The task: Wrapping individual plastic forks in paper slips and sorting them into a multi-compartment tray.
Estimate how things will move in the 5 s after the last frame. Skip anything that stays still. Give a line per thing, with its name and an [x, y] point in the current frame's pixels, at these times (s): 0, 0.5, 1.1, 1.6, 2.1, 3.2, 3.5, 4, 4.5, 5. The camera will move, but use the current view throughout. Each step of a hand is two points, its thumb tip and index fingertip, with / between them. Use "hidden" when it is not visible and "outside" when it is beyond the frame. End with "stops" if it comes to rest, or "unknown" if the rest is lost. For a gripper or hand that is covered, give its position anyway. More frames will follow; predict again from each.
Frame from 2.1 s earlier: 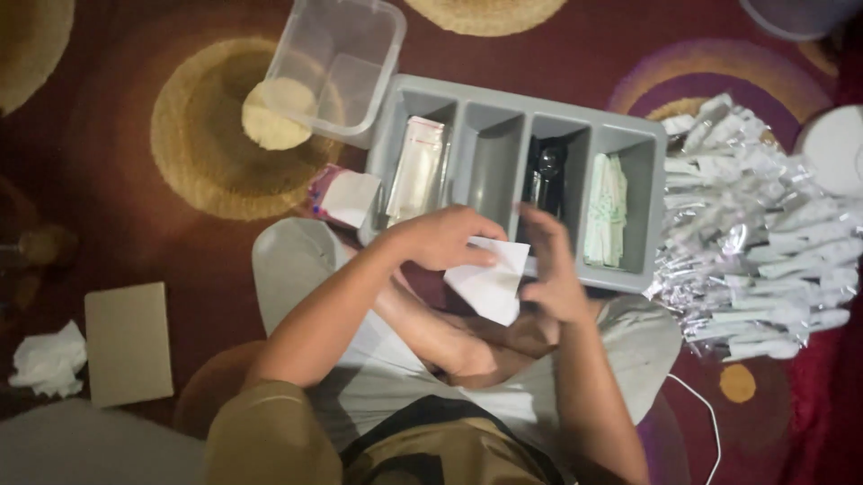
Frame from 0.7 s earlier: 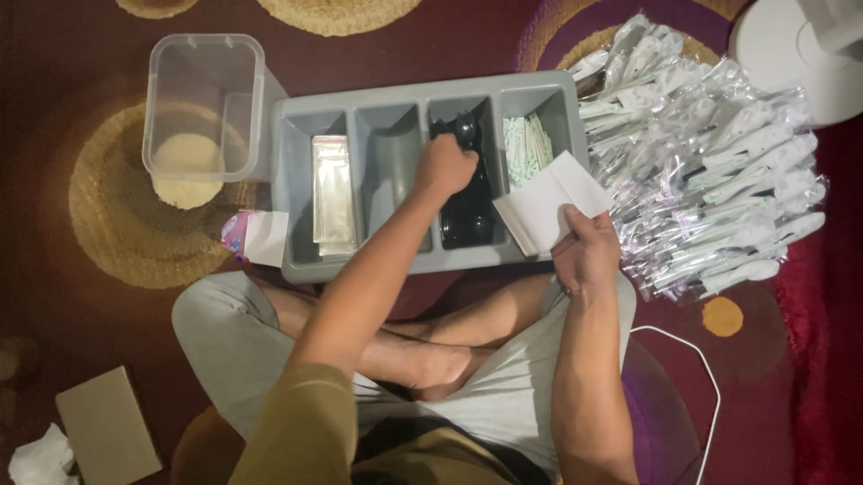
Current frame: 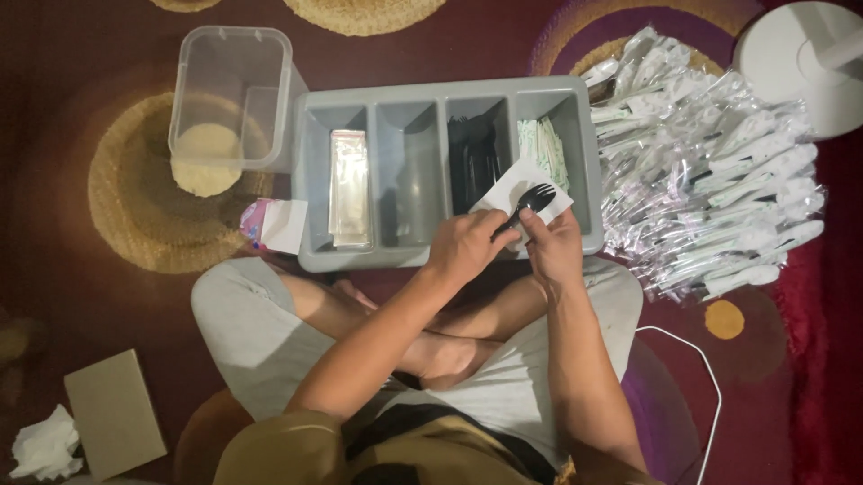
white paper napkin: [523, 199] [508, 212] [516, 219] [518, 225] [505, 214] [489, 210] [487, 211] [473, 215] [462, 214] [464, 217]
black plastic fork: [523, 210] [506, 217] [507, 228] [510, 234] [497, 229] [477, 231] [475, 232] [467, 230] stops
left hand: [513, 235]/[502, 220] [502, 250]/[487, 223] [499, 259]/[485, 253] [501, 265]/[485, 262] [499, 243]/[483, 247] [478, 202]/[480, 196] [471, 206]/[476, 198] [460, 202]/[464, 189] [466, 198]/[460, 181] [462, 195]/[460, 182]
right hand: [525, 208]/[536, 195] [509, 213]/[522, 197] [523, 210]/[535, 192] [540, 206]/[543, 201] [513, 219]/[510, 202] [473, 244]/[476, 223] [470, 246]/[472, 226] [465, 241]/[514, 180] [461, 244]/[504, 179] [456, 241]/[472, 206]

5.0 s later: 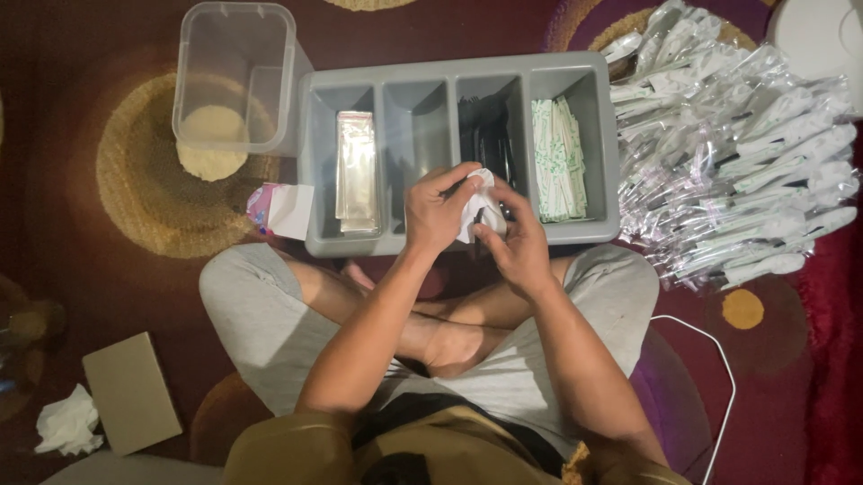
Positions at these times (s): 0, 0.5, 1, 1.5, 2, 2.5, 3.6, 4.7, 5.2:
white paper napkin: [480, 205] [500, 188] [507, 189] [510, 192] [516, 189] [521, 180] [523, 175] [540, 172] [700, 180]
black plastic fork: [479, 221] [493, 208] [501, 203] [509, 200] [512, 197] [519, 188] [519, 181] [535, 178] [622, 180]
left hand: [479, 182]/[478, 168] [487, 213]/[472, 183] [478, 227]/[474, 213] [488, 239]/[483, 232] [488, 237]/[478, 226] [501, 227]/[497, 225] [484, 214]/[483, 218] [496, 221]/[496, 217] [524, 189]/[525, 188]
right hand: [472, 230]/[489, 193] [487, 222]/[503, 176] [500, 215]/[523, 166] [501, 217]/[517, 169] [501, 209]/[528, 163] [509, 199]/[538, 162] [503, 205]/[538, 158] [515, 201]/[559, 158] [667, 196]/[734, 172]

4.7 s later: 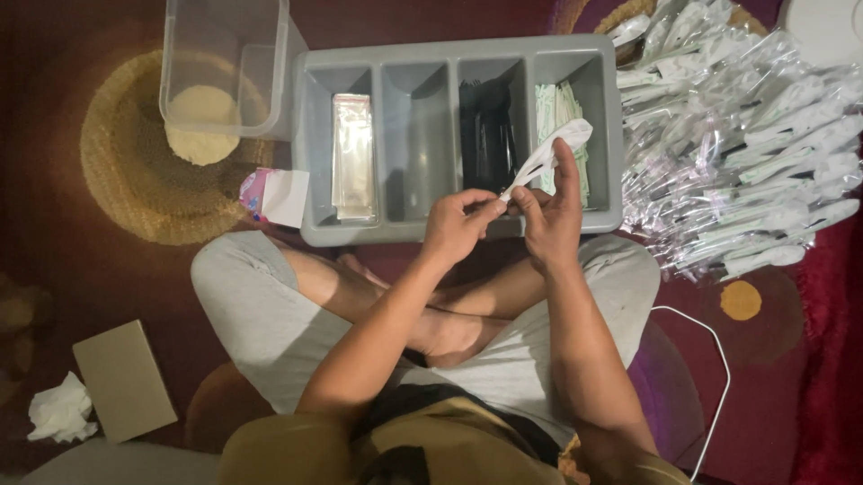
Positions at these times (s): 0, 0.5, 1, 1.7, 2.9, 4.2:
white paper napkin: [545, 158] [708, 170] [718, 170] [705, 161] [577, 144] [550, 163]
black plastic fork: [539, 164] [629, 168] [715, 171] [701, 164] [573, 149] [549, 168]
green and white wrapped toothpick: hidden hidden hidden [569, 121] [560, 174] [535, 190]
left hand: [498, 208]/[497, 204] [527, 175]/[528, 174] [554, 143]/[554, 126] [556, 126]/[558, 128] [548, 207]/[543, 204] [360, 166]/[361, 173]
right hand: [518, 188]/[566, 144] [673, 186]/[744, 162] [694, 179]/[745, 167] [677, 175]/[727, 157] [558, 171]/[580, 134] [539, 181]/[565, 144]

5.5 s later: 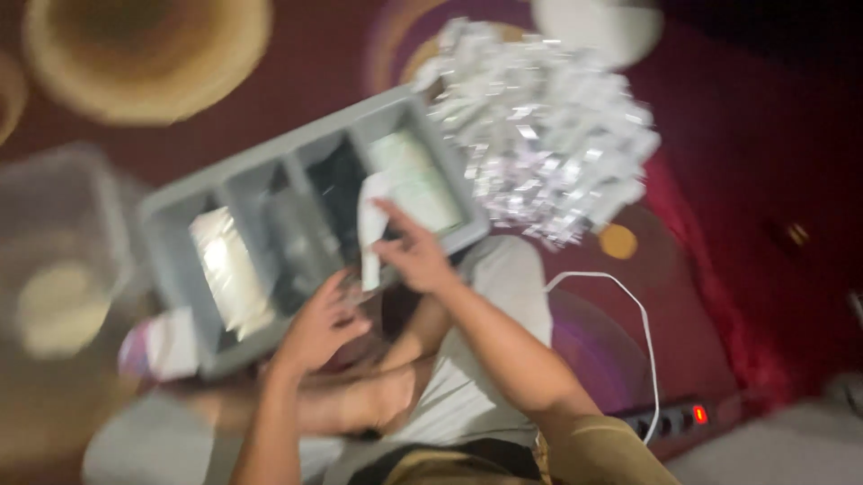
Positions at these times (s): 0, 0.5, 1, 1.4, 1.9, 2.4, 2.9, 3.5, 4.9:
white paper napkin: [371, 226] [376, 215] [380, 222] [407, 195] [403, 204] [377, 222] [338, 267] [339, 282] [331, 277]
black plastic fork: hidden [375, 223] [380, 227] [390, 219] [402, 208] [377, 228] [340, 272] [341, 285] [335, 280]
green and white wrapped toothpick: hidden [373, 256] [375, 259] [384, 247] [394, 232] [372, 256] [351, 298] [358, 308] [355, 299]
clear plastic sleeve: [337, 276] [322, 234] [337, 240] [350, 247] [369, 256] [306, 224] [275, 231] [288, 234] [309, 256]
left hand: [373, 329]/[346, 271] [334, 296]/[331, 268] [299, 298]/[300, 277] [364, 324]/[364, 309] [368, 249]/[380, 240] [289, 231]/[286, 230] [274, 235]/[264, 236] [281, 240]/[270, 241] [333, 278]/[322, 266]
right hand: [382, 251]/[389, 202] [379, 249]/[381, 197] [380, 252]/[382, 207] [406, 217]/[412, 199] [397, 215]/[417, 177] [371, 246]/[380, 202] [349, 290]/[331, 251] [357, 299]/[332, 268] [352, 293]/[341, 237]

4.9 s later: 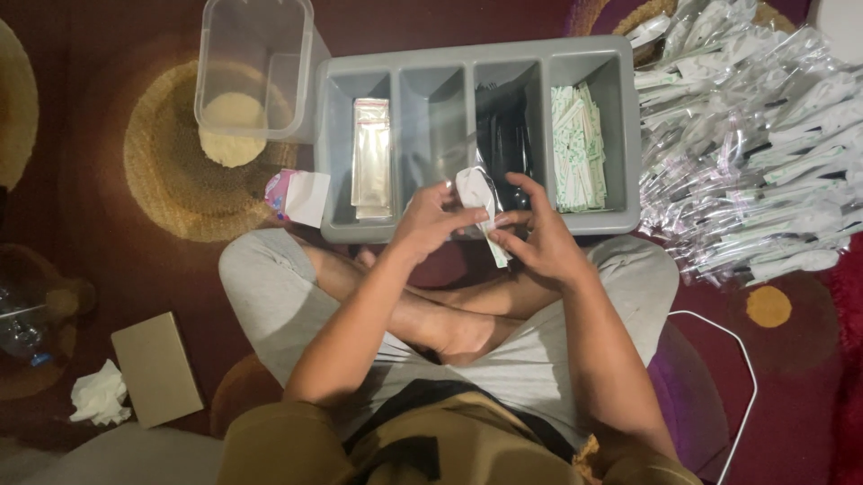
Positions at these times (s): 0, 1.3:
white paper napkin: [481, 212] [462, 150]
black plastic fork: [484, 216] [466, 155]
green and white wrapped toothpick: [495, 242] [478, 183]
clear plastic sleeve: [475, 182] [458, 145]
left hand: [486, 213]/[475, 196] [478, 163]/[470, 162]

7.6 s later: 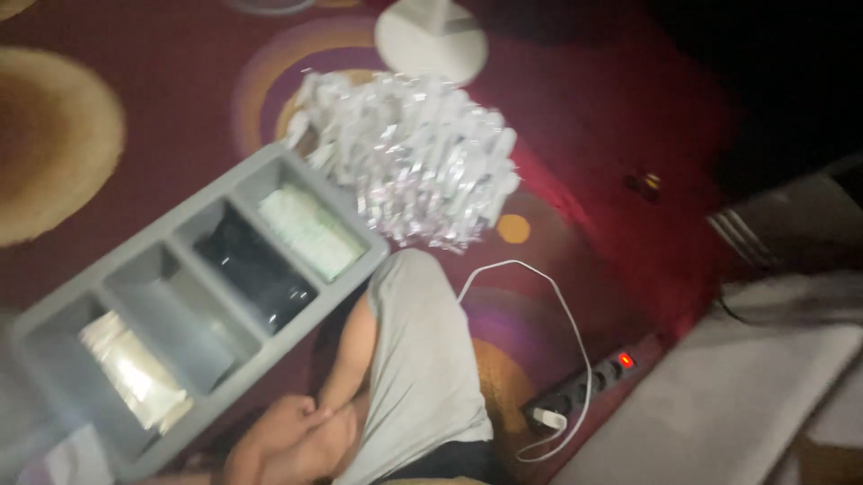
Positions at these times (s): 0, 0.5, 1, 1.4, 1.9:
white paper napkin: [74, 458] [74, 458] [84, 448] [86, 444] [207, 392]
left hand: [324, 418]/[310, 431] [327, 415]/[304, 429] [67, 474]/outside [84, 474]/[75, 479] [168, 435]/[189, 425]

